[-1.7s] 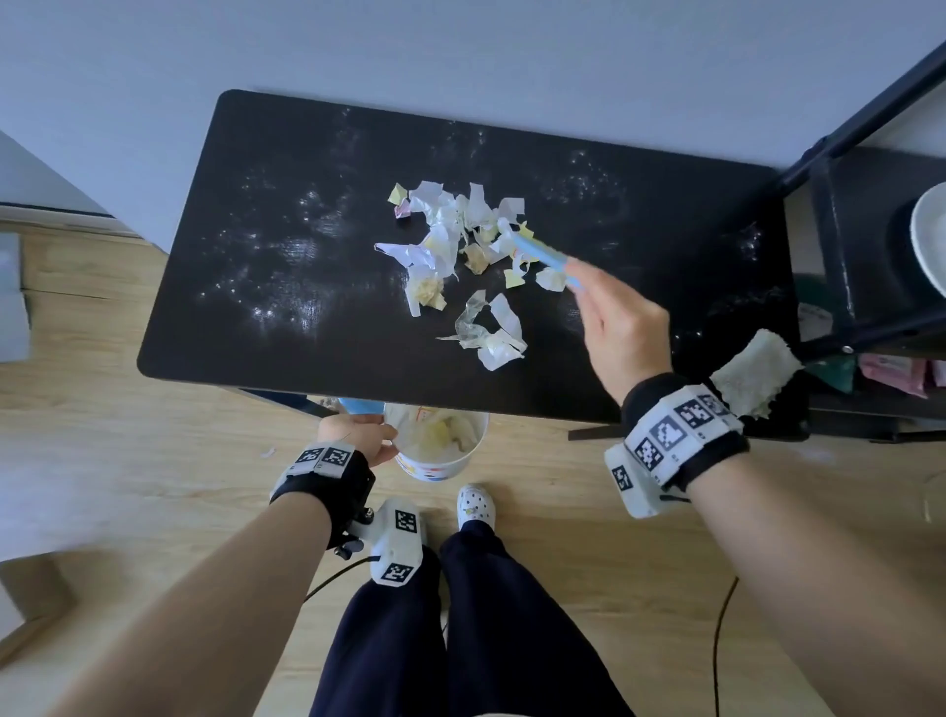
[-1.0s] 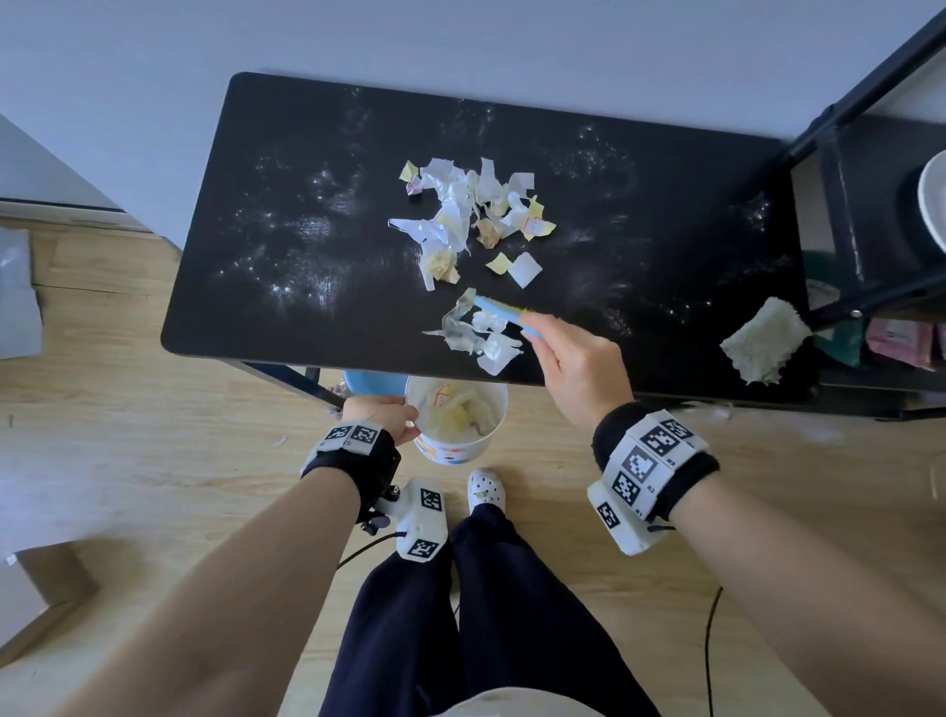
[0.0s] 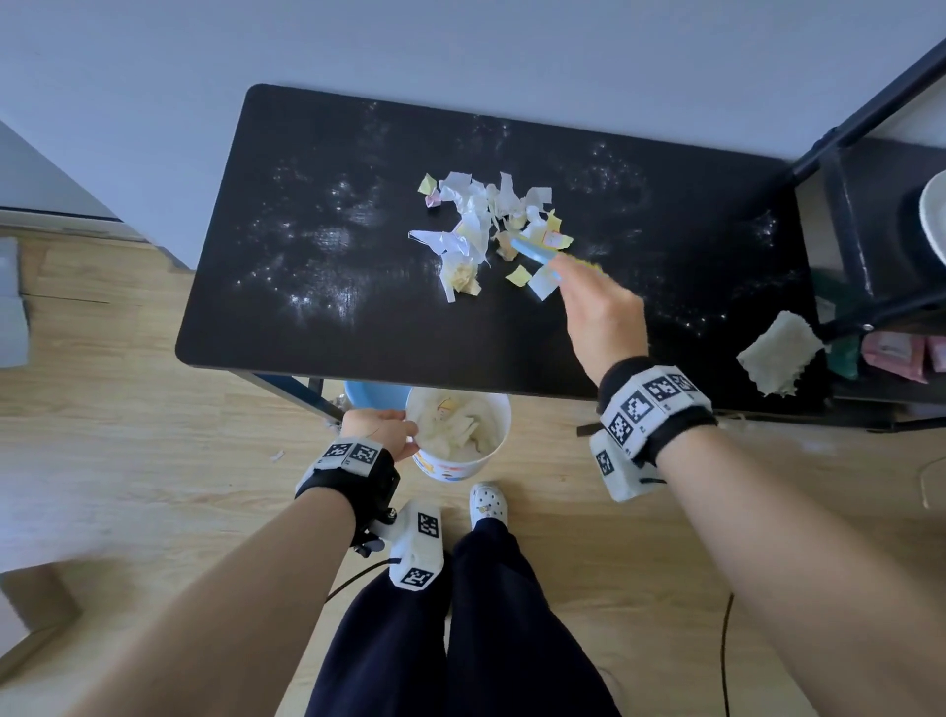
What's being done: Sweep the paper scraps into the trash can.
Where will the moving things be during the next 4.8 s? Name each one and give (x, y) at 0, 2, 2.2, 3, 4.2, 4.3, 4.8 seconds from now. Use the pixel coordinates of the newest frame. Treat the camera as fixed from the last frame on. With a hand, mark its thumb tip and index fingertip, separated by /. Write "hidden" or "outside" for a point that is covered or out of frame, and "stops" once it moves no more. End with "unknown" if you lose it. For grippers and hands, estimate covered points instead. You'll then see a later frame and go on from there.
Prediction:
blue hand brush with yellow bristles: (535, 250) hidden hidden (457, 353) (482, 213) (472, 239) (545, 244)
small white trash can with cartoon print: (458, 432) (451, 433) (441, 438) (433, 425) (438, 424) stops
pile of paper scraps: (488, 231) (491, 223) (491, 223) (491, 223) (465, 245) (459, 262) (459, 296)
left hand: (415, 428)/(411, 417) (406, 433)/(403, 417) (401, 433)/(397, 417) (389, 421)/(388, 410) (392, 419)/(386, 408) stops

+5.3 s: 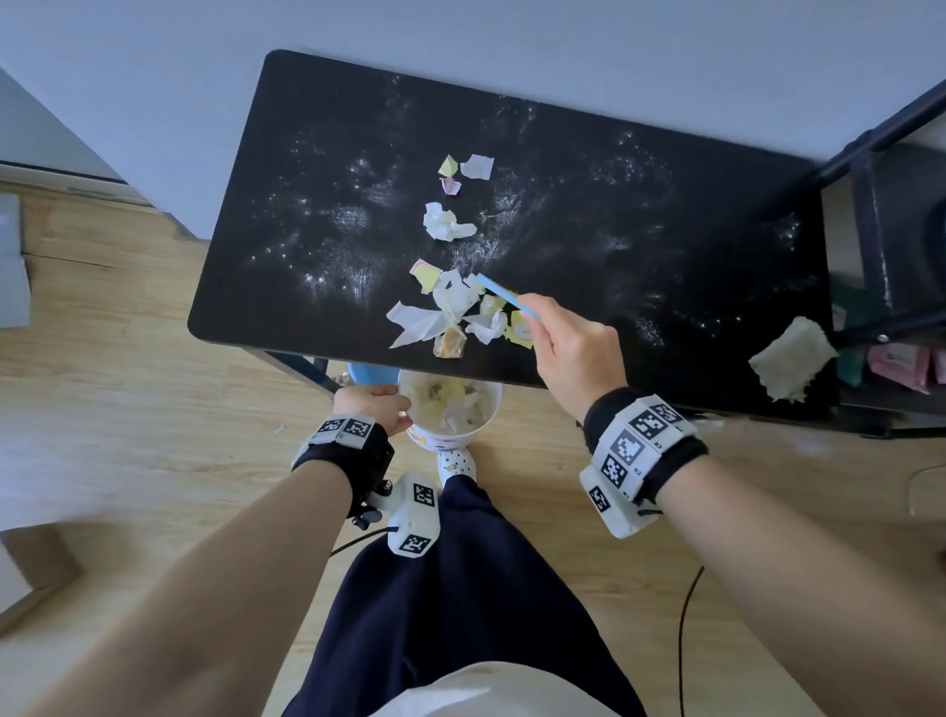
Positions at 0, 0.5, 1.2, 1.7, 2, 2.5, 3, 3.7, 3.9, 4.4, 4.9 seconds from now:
blue hand brush with yellow bristles: (508, 297) (544, 328) (495, 310) (437, 319) (413, 363) (393, 363) (402, 297) (447, 286) (479, 192) (462, 140) (436, 257)
small white trash can with cartoon print: (449, 409) (465, 416) (431, 417) (396, 416) (391, 421) (386, 415) (387, 411) (398, 410) (406, 406) stops
pile of paper scraps: (458, 310) (445, 325) (422, 322) (399, 338) (382, 417) (395, 411) (394, 410) (402, 405) (409, 402) stops
left hand: (399, 388)/(398, 381) (426, 414)/(421, 401) (390, 424)/(388, 409) (360, 429)/(355, 414) (356, 431)/(350, 417) (349, 427)/(344, 412) (343, 423)/(338, 408) (364, 417)/(356, 399) (360, 406)/(357, 392) (368, 400)/(363, 387) (365, 411)/(358, 397)
right hand: (533, 315)/(522, 303) (566, 345)/(559, 332) (530, 335)/(523, 315) (472, 337)/(457, 323) (433, 397)/(414, 384) (424, 391)/(404, 379) (427, 324)/(403, 314) (470, 324)/(445, 310) (497, 229)/(476, 205) (495, 149)/(479, 138) (454, 291)/(435, 278)

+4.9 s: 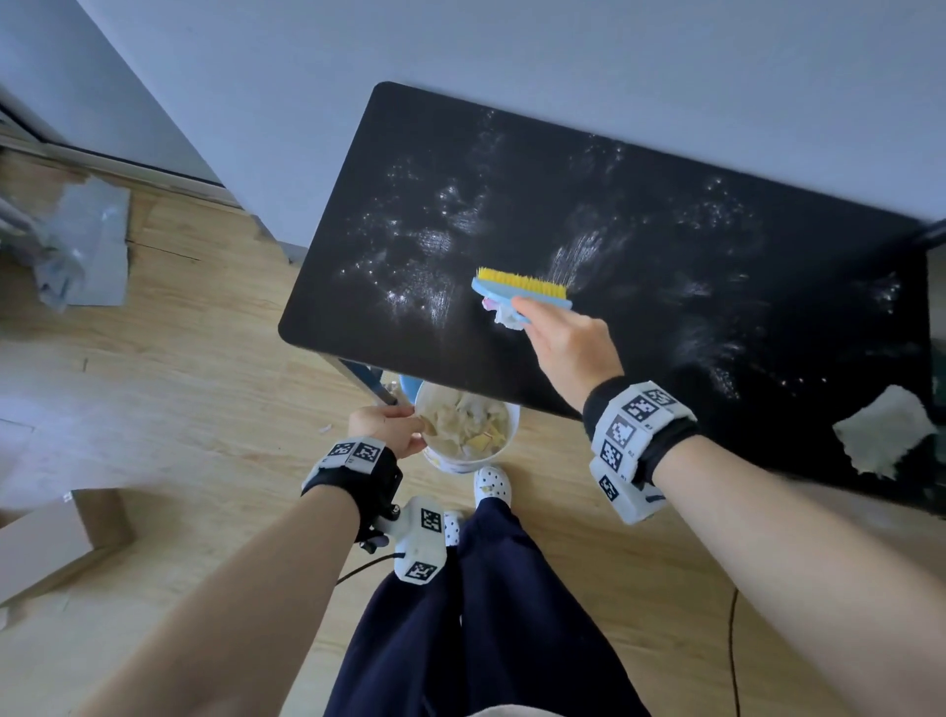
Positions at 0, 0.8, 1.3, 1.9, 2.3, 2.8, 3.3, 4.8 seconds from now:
blue hand brush with yellow bristles: (520, 290) (516, 373) (456, 458) (435, 425) (505, 376) (766, 351) (886, 298) (833, 326)
small white trash can with cartoon print: (467, 427) (460, 431) (444, 452) (386, 473) (428, 407) (626, 336) (829, 227) (929, 220)
pile of paper scraps: (467, 424) (461, 433) (439, 467) (377, 489) (418, 423) (638, 336) (856, 213) outside
left hand: (427, 428)/(421, 413) (423, 441)/(421, 425) (405, 465)/(401, 447) (322, 472)/(318, 458) (357, 392)/(362, 375) (586, 304)/(595, 291) (808, 201)/(819, 186) (814, 203)/(797, 194)
right hand: (534, 324)/(517, 309) (530, 410)/(517, 391) (472, 500)/(449, 483) (482, 372)/(482, 367) (618, 324)/(615, 306) (939, 342)/(941, 332) outside outside

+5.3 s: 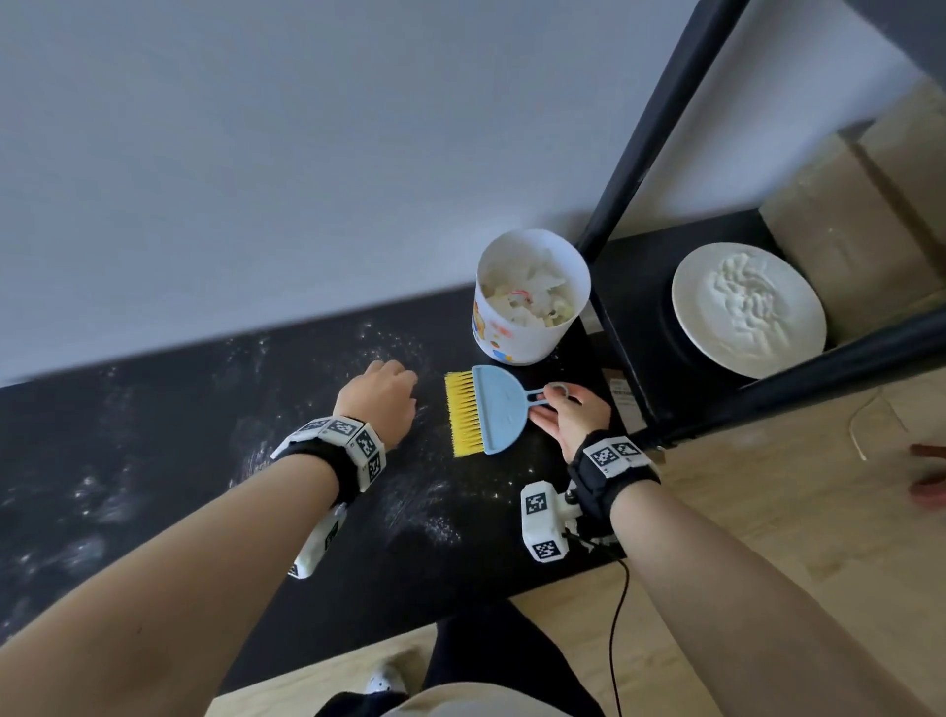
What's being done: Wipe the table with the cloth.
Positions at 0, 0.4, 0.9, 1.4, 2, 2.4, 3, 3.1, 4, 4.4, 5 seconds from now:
off-white cloth: (589, 508) (589, 508) (589, 508) (594, 491) (580, 499) (581, 519) (403, 551) (349, 571) (51, 506) (68, 436) (4, 498)
left hand: (413, 392)/(414, 376) (426, 405)/(424, 390) (435, 428)/(435, 410) (454, 500)/(457, 484) (488, 514)/(486, 493) (478, 524)/(477, 499) (286, 621)/(286, 600) (213, 665)/(218, 643) outside outside outside
right hand: (544, 393)/(545, 390) (540, 391)/(558, 373) (544, 405)/(544, 388) (574, 531)/(573, 510) (602, 504)/(570, 463) (593, 500)/(578, 490) (395, 564)/(400, 549) (336, 586)/(345, 568) (16, 504)/(17, 496) (61, 410)/(42, 400) (31, 499)/outside

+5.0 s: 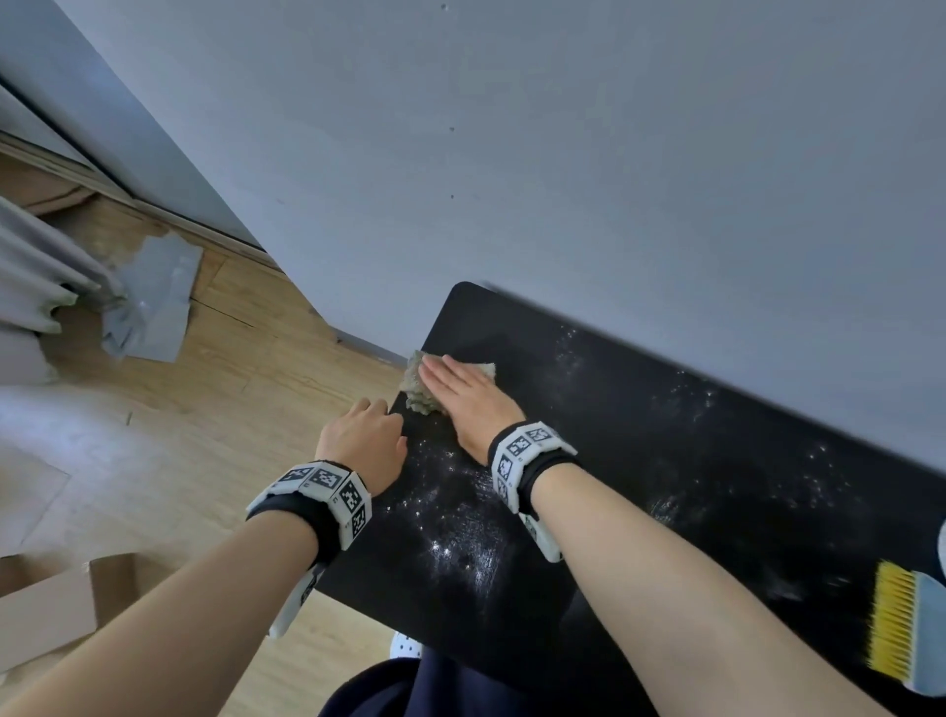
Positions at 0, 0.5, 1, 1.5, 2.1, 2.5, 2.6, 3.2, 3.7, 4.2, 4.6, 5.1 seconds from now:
off-white cloth: (443, 384) (492, 334) (571, 340) (434, 399) (561, 418) (464, 460) (431, 464) (474, 509) (445, 558) (406, 607) (526, 616) (486, 613)
left hand: (409, 426)/(396, 427) (419, 412)/(407, 414) (424, 423)/(411, 426) (390, 471)/(378, 473) (420, 498)/(407, 498) (366, 550)/(355, 549) (347, 562)/(339, 560) (363, 583)/(352, 578) (333, 626)/(329, 615) (312, 658)/(306, 641) (344, 677)/(341, 657) (393, 652)/(381, 638)
right hand: (466, 403)/(425, 356) (492, 360)/(480, 308) (567, 362)/(558, 316) (452, 431)/(407, 376) (561, 446)/(547, 393) (453, 484)/(445, 431) (418, 492)/(409, 440) (472, 534)/(455, 482) (420, 584)/(431, 526) (394, 641)/(390, 580) (488, 638)/(513, 581) (479, 640)/(469, 583)

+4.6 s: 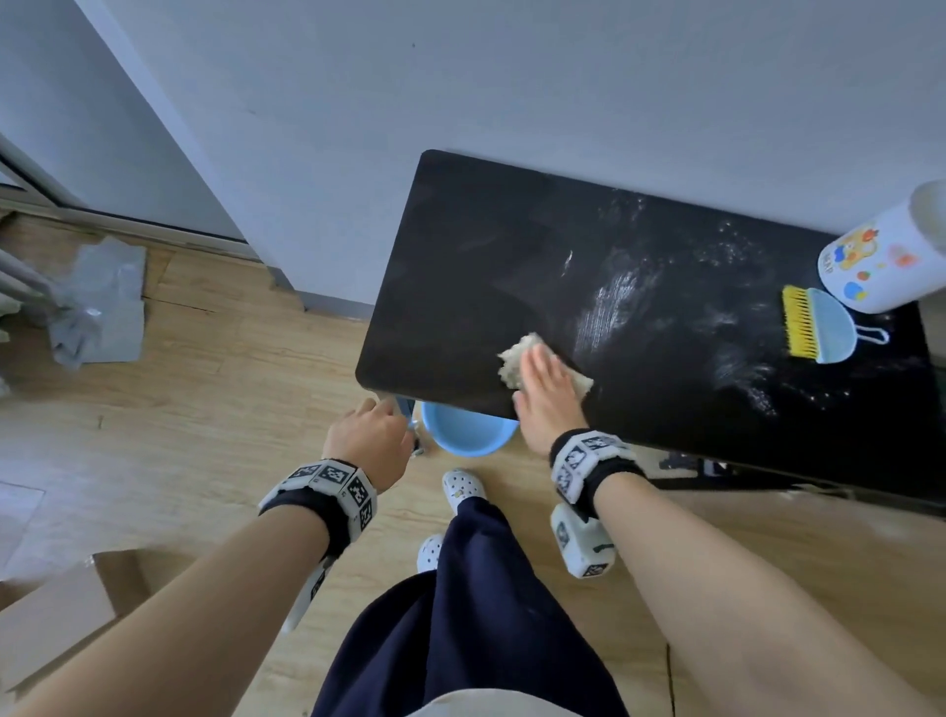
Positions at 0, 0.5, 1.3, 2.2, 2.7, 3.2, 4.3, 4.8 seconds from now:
off-white cloth: (541, 368) (509, 373) (560, 211) (495, 208) (443, 305) (620, 229) (626, 220) (713, 244)
left hand: (409, 424)/(400, 425) (444, 396)/(431, 401) (488, 298)/(473, 310) (445, 301)/(432, 304) (424, 298)/(413, 302) (505, 273)/(492, 276) (567, 250)/(554, 248) (580, 261)/(566, 261)
right hand: (516, 392)/(525, 349) (509, 395)/(491, 354) (567, 231)/(545, 198) (503, 231)/(480, 194) (459, 323)/(420, 290) (598, 245)/(609, 213) (614, 235)/(615, 204) (703, 266)/(702, 223)

